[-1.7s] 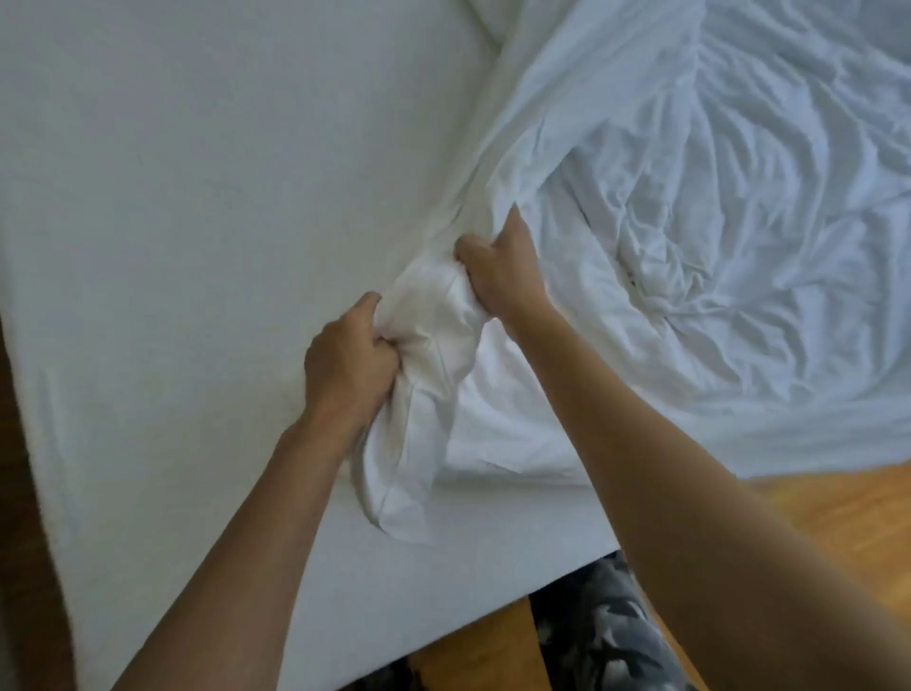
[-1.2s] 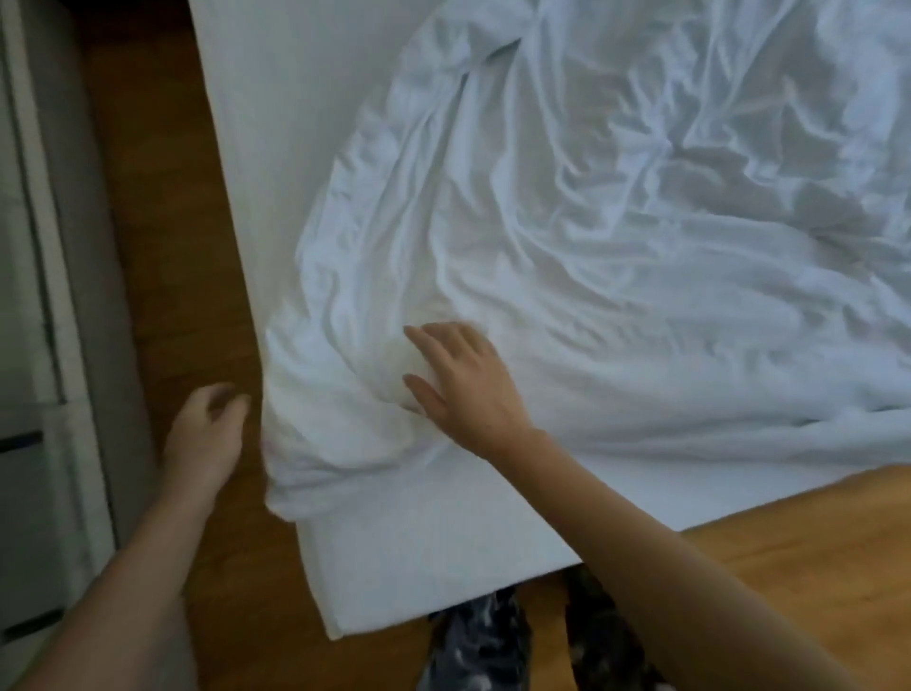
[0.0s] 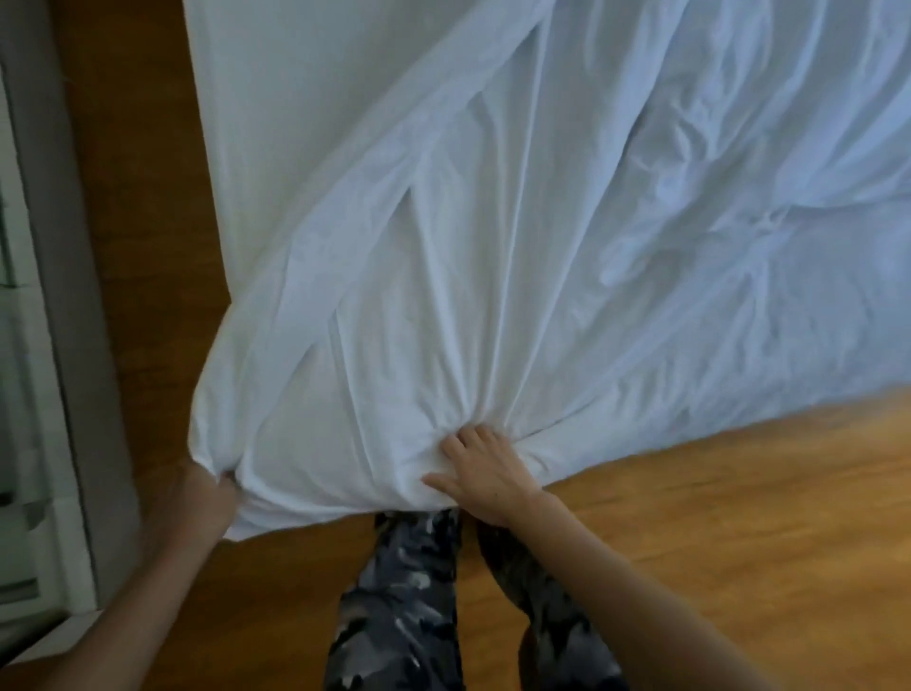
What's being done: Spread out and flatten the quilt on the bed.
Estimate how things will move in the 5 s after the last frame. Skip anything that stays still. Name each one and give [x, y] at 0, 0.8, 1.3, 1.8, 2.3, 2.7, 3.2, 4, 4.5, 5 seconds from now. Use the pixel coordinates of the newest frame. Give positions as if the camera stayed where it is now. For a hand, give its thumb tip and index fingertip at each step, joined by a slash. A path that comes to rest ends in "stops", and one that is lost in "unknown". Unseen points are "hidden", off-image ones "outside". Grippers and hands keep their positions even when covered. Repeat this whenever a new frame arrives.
white quilt: [598, 242] [748, 68] [748, 68] [748, 68] [748, 68] [748, 68] [748, 68] [736, 13] outside outside
left hand: [234, 472]/[203, 474] outside outside outside outside outside outside outside outside outside
right hand: [428, 473]/[452, 452] outside/[670, 607] outside outside outside outside outside outside outside outside

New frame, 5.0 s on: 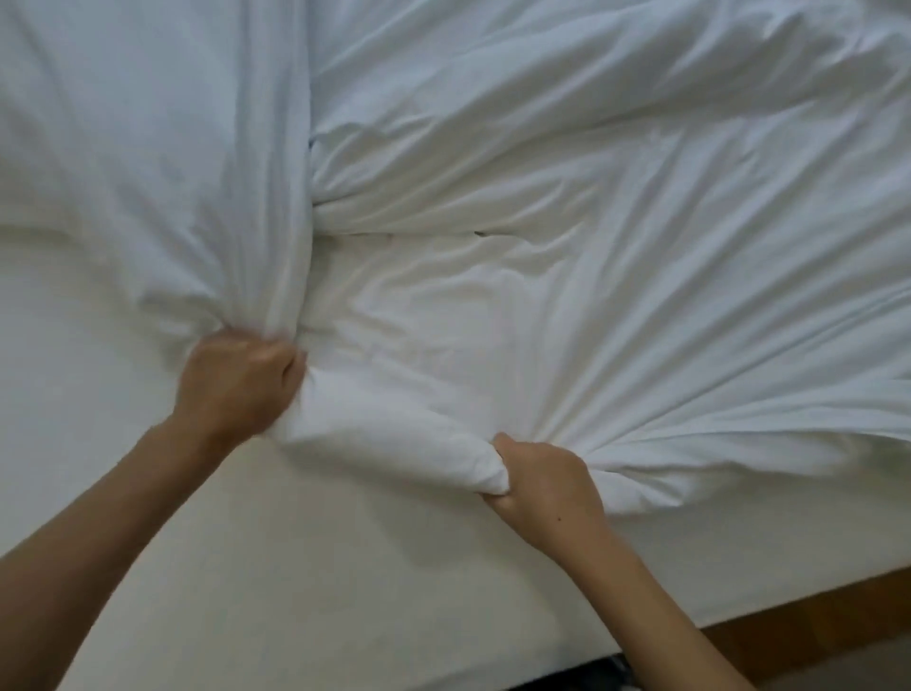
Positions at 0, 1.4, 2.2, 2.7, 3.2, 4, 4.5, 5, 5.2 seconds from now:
white quilt: [498, 214] [341, 400] [301, 411] [152, 471] outside [96, 490] [186, 478] [317, 441] [369, 425]
left hand: [295, 347]/[269, 381] [46, 651]/[64, 610] outside outside outside outside outside outside/[252, 682] outside/[335, 629]
right hand: [476, 475]/[499, 460] outside [57, 573]/[117, 487] outside outside outside outside [468, 657]/[486, 573] [509, 633]/[527, 537]

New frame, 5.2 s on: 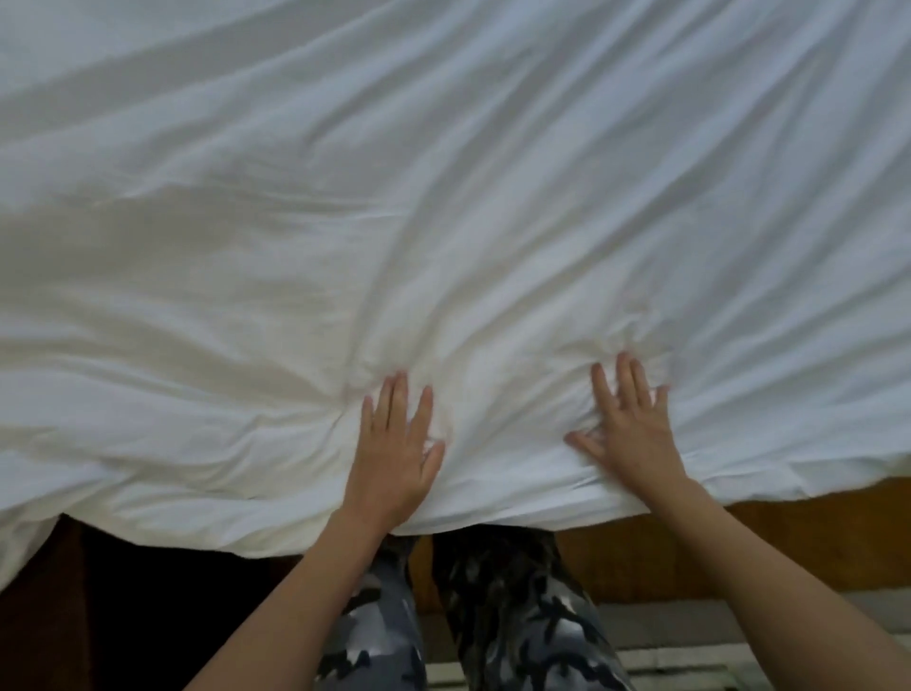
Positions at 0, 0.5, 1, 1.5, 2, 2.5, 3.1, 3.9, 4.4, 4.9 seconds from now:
white quilt: [455, 264] [546, 255] [741, 247] [810, 266] [855, 269] [850, 273] [875, 275] [761, 280] [468, 262] [331, 277]
left hand: [437, 439]/[425, 389] [513, 397]/[483, 345] [718, 352]/[690, 302] outside outside outside outside outside [365, 390]/[336, 350] [275, 482]/[255, 440]
right hand: [567, 433]/[596, 370] [562, 433]/[590, 374] [800, 379]/[808, 335] outside outside outside outside outside [471, 414]/[480, 368] [361, 483]/[348, 457]

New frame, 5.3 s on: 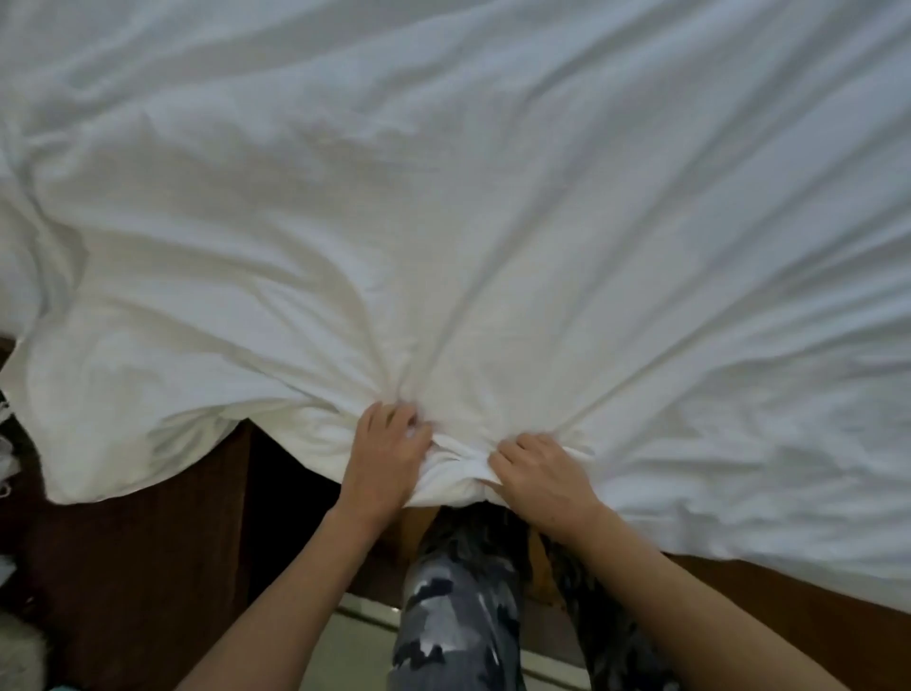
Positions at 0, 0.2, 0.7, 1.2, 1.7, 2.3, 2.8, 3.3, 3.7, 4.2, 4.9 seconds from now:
white quilt: [470, 256] [452, 256] [361, 262] [325, 248] [330, 239] [838, 43] stops
left hand: [423, 439]/[423, 430] [419, 433]/[417, 431] [170, 459]/[182, 397] [102, 482]/[146, 453] [64, 196]/[19, 180] [162, 489]/[161, 428] [332, 652]/[352, 555] outside outside unknown
right hand: [499, 471]/[505, 472] [477, 491]/[502, 471] [320, 438]/[306, 405] [296, 537]/[286, 497] [223, 414]/[255, 362] [389, 531]/[424, 467] outside outside unknown

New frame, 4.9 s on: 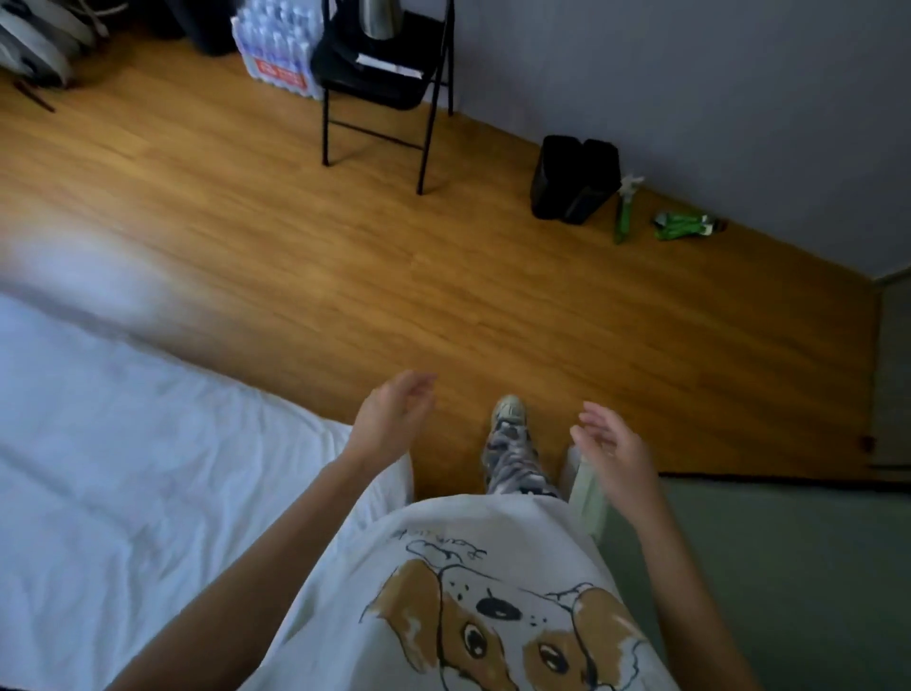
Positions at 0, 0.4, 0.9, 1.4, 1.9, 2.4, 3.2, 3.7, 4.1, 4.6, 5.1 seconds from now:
left hand: [428, 392]/[433, 376] [379, 226]/[378, 220] [144, 148]/[140, 150] outside outside outside outside outside outside outside outside
right hand: [572, 427]/[579, 402] [484, 197]/[480, 189] [211, 60]/[207, 57] outside outside outside outside outside outside outside outside

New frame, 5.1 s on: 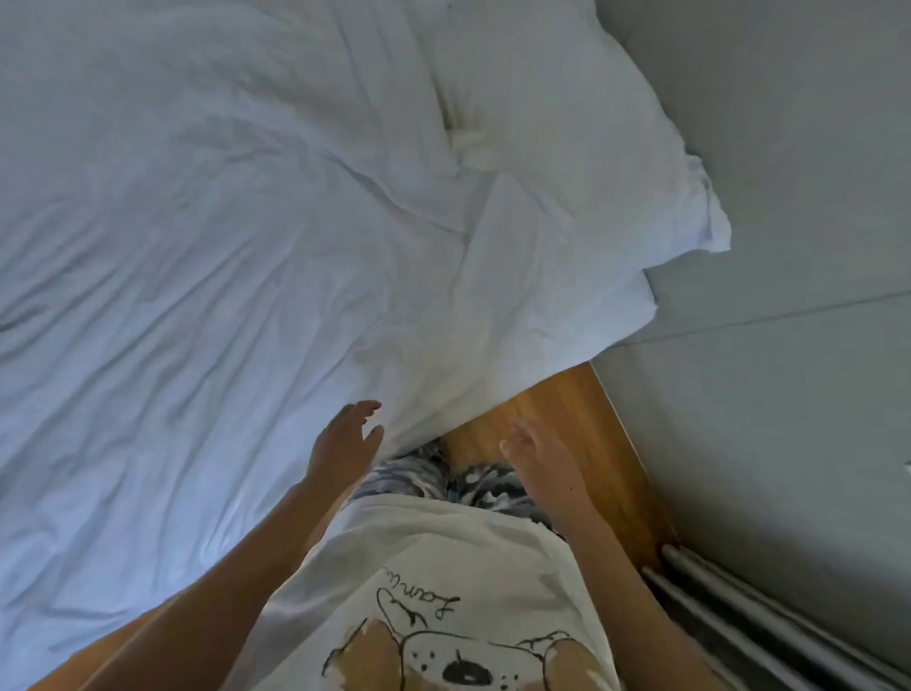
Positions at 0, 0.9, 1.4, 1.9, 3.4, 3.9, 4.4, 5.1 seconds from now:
white quilt: [221, 285] [404, 295] [394, 257] [392, 282] [416, 347] [358, 366] [314, 377] [285, 383]
left hand: [378, 424]/[379, 404] [380, 299]/[364, 295] [382, 316]/[383, 343] [416, 388]/[406, 385] [433, 418]/[422, 403] [288, 440]/[256, 424] [289, 410]/[264, 395] [237, 450]/[240, 467]
right hand: [502, 436]/[506, 418] [420, 167]/[441, 137] [515, 202]/[538, 202] [544, 258]/[567, 249] [577, 307]/[609, 296] [424, 426]/[406, 396] [348, 405]/[349, 370] [356, 403]/[343, 399]

